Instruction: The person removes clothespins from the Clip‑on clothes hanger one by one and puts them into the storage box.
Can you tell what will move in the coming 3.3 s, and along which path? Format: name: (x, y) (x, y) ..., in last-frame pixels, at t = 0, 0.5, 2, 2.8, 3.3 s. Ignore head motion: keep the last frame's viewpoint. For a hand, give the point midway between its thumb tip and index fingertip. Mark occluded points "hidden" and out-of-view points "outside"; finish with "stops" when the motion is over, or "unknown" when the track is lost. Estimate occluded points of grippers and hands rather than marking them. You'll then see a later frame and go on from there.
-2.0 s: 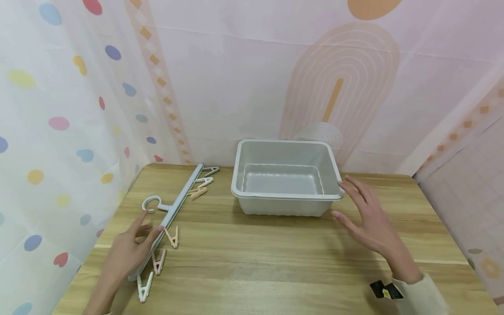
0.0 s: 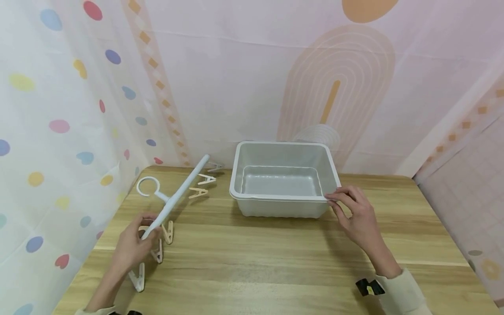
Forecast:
light blue clip hanger: (171, 204) (175, 204) (178, 189) (182, 176) (201, 171)
gray clothespin: (216, 166) (219, 176) (228, 160) (239, 149) (258, 148)
white clothespin: (207, 179) (208, 188) (216, 173) (222, 162) (240, 159)
left hand: (150, 221) (150, 215) (150, 204) (152, 192) (169, 187)

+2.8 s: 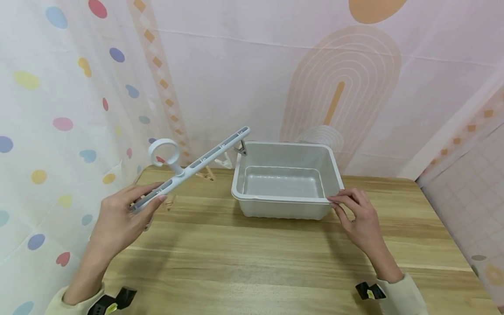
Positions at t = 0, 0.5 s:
light blue clip hanger: (184, 175) (204, 171)
gray clothespin: (242, 149) (261, 148)
white clothespin: (224, 162) (243, 159)
left hand: (154, 191) (171, 187)

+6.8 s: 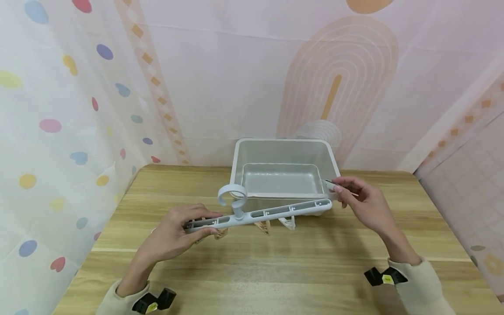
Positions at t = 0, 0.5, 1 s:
gray clothespin: (333, 186) (329, 170) (329, 157)
right hand: (321, 186) (318, 170) (315, 157)

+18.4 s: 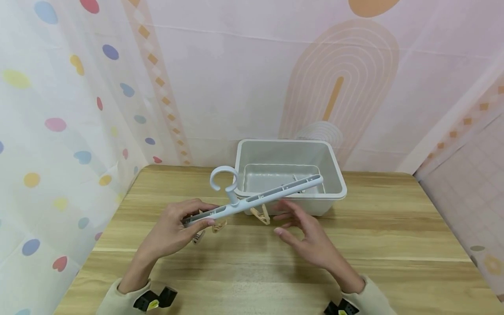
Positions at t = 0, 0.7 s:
right hand: (265, 214) (249, 214)

